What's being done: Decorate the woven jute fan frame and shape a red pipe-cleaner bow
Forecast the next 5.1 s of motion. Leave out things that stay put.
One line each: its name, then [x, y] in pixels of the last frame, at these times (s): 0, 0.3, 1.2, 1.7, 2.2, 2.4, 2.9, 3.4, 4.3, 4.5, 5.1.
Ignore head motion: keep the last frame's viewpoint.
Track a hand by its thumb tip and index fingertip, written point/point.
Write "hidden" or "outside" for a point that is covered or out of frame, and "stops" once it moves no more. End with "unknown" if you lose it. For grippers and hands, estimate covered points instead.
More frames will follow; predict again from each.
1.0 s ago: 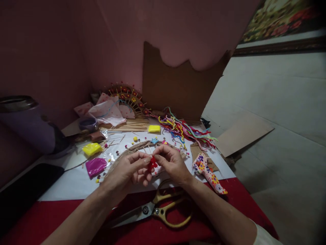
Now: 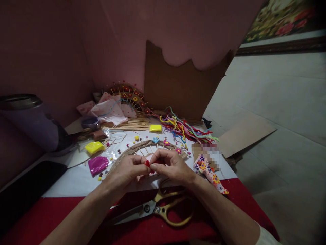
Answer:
red pipe-cleaner bow: [148, 164] [149, 161] [149, 159] [150, 161] [147, 154] [148, 154] stops
left hand: [153, 169]/[148, 170] [154, 170]/[150, 165] [155, 160]/[151, 168] [156, 162]/[153, 170] [150, 153]/[145, 158] [150, 154]/[145, 158] [154, 157]/[149, 161] [156, 158]/[151, 162] [156, 158]/[150, 164] [157, 159]/[151, 164] [154, 159]/[150, 164]
right hand: [150, 166]/[151, 165] [151, 161]/[153, 162] [152, 157]/[155, 159] [152, 158]/[153, 160] [158, 165]/[148, 161] [154, 160]/[148, 161] [153, 157]/[152, 159] [155, 157]/[153, 155] [154, 155]/[152, 154] [156, 157]/[152, 156] [157, 157]/[151, 157]

